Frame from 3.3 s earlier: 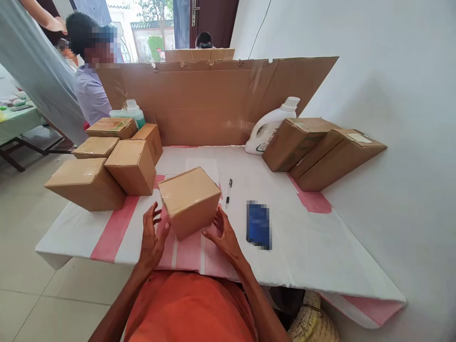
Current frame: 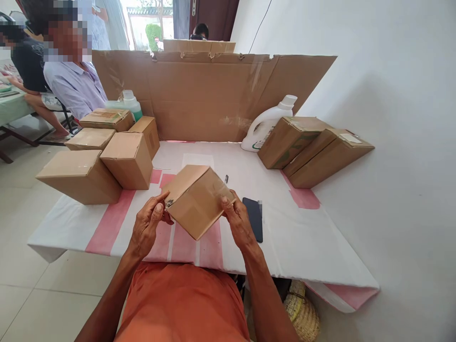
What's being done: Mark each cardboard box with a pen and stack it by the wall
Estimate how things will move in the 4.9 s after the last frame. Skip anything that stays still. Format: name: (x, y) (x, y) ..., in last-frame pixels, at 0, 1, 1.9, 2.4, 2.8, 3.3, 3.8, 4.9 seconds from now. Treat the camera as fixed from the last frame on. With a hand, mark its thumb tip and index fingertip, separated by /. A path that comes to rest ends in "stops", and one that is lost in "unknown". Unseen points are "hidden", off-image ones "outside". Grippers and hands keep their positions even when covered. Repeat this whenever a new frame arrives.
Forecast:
cardboard box with a small corner hole: (199, 200) (190, 225) (187, 228) (191, 229) (195, 231) (190, 231) (192, 231) (188, 230)
left hand: (160, 203)/(169, 192) (196, 189)/(188, 179) (193, 193)/(182, 187) (195, 199)/(190, 190) (198, 194)/(192, 190) (204, 204)/(189, 190) (210, 211)/(190, 191) (210, 209)/(190, 191)

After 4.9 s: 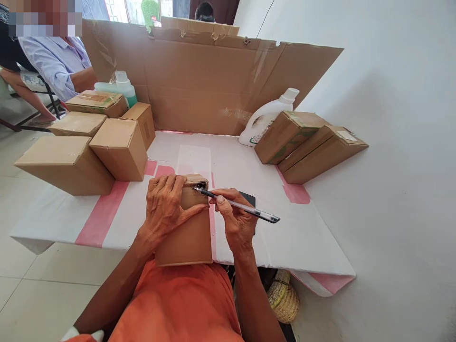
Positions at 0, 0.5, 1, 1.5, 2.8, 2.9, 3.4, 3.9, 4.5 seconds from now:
cardboard box with a small corner hole: (184, 223) (184, 223) (184, 226) (184, 226) (176, 235) (176, 236) (181, 227) (182, 217) (183, 213)
black and clear pen: (237, 204) (258, 202) (223, 181) stops
black smartphone: (247, 201) (247, 201) (247, 201) (252, 209) (229, 218) (227, 221) (235, 211) (243, 198) (238, 197)
left hand: (207, 203)/(186, 184) (207, 204)/(185, 184) (205, 202)/(185, 182) (204, 200)/(187, 182) (182, 201)/(187, 194) (182, 202)/(186, 195) (193, 197)/(187, 183) (200, 186)/(188, 175) (159, 179)/(161, 173)
right hand: (217, 196)/(210, 196) (239, 191)/(232, 197) (215, 179)/(220, 179) (234, 215)/(254, 212) (242, 208)/(188, 216) (241, 209)/(189, 217) (256, 204)/(206, 211) (250, 191)/(243, 203) (209, 231)/(211, 206)

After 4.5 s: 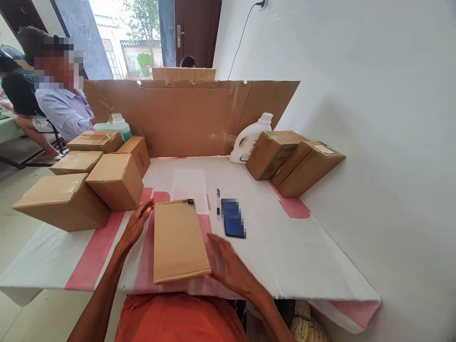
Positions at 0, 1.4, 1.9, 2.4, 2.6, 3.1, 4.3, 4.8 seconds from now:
cardboard box with a small corner hole: (180, 240) (171, 211) (284, 188) (280, 172) stops
cardboard box with a torn corner: (117, 181) (117, 181) (117, 181) (117, 181) (117, 181) (117, 181) (154, 198) (160, 196)
left hand: (153, 207)/(156, 200) (170, 243)/(160, 224) (268, 204)/(260, 189) (269, 189)/(259, 176) (269, 188)/(259, 174) (257, 204)/(249, 184) (141, 228)/(144, 218) (140, 207)/(149, 199)
right hand: (208, 260)/(208, 231) (197, 233)/(189, 211) (284, 216)/(287, 202) (290, 188)/(291, 190) (281, 189)/(281, 191) (262, 189)/(261, 190) (177, 204)/(174, 187) (167, 217)/(182, 191)

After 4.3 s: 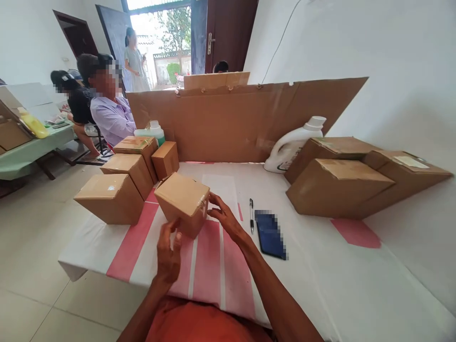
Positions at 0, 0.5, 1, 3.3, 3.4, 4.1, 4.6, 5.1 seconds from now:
cardboard box with a torn corner: (183, 203) (188, 201) (202, 203) (224, 221) (219, 218) (212, 255) (205, 255) (213, 259)
left hand: (175, 233)/(177, 223) (173, 211)/(180, 204) (186, 203)/(192, 201) (203, 194)/(204, 207) (202, 200)/(200, 216) (224, 227)/(220, 216) (213, 230)/(207, 221) (228, 232)/(220, 223)
right hand: (209, 212)/(205, 194) (198, 225)/(213, 199) (213, 223)/(218, 205) (246, 223)/(243, 227) (247, 224)/(242, 208) (239, 246)/(237, 227) (249, 224)/(244, 228) unknown

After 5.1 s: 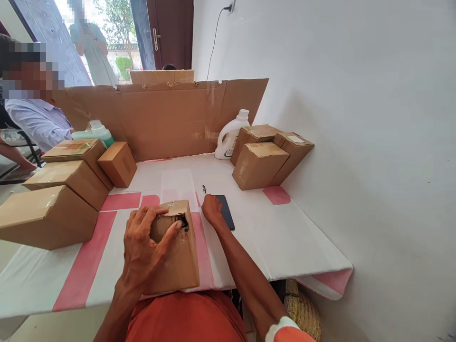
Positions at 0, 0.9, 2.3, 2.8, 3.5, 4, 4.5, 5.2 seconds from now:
black and clear pen: (205, 197) (190, 227) hidden (201, 188) (201, 194) stops
black smartphone: (225, 212) (225, 212) (225, 212) (225, 212) (227, 216) (281, 262) (199, 260) (219, 235)
left hand: (174, 218)/(167, 212) (180, 215)/(170, 206) (193, 228)/(173, 206) (191, 231)/(170, 209) (193, 233)/(172, 211) (192, 227)/(174, 208) (178, 227)/(175, 212) (185, 223)/(169, 207)

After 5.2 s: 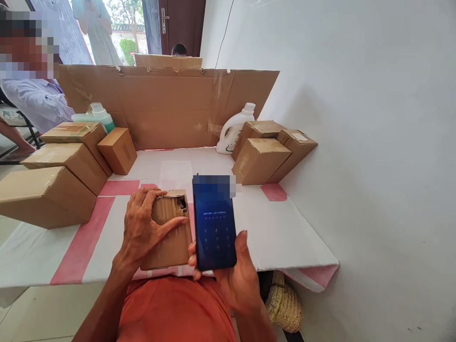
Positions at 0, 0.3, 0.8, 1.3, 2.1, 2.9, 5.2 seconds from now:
cardboard box with a torn corner: (166, 231) (167, 223) (167, 198) (165, 202) (175, 204) (155, 208) (258, 189)
black smartphone: (214, 222) (226, 209) (224, 215) stops
left hand: (181, 212)/(167, 196) (183, 203)/(167, 188) (173, 170)/(164, 170) (155, 194)/(159, 194) (149, 218)/(147, 210) (127, 212)/(135, 210) unknown
right hand: (241, 227)/(200, 235) (235, 201)/(221, 213) (229, 216)/(232, 214) (167, 233)/(186, 210) (191, 230)/(200, 208) (170, 236)/(178, 192) (141, 206)/(141, 202)

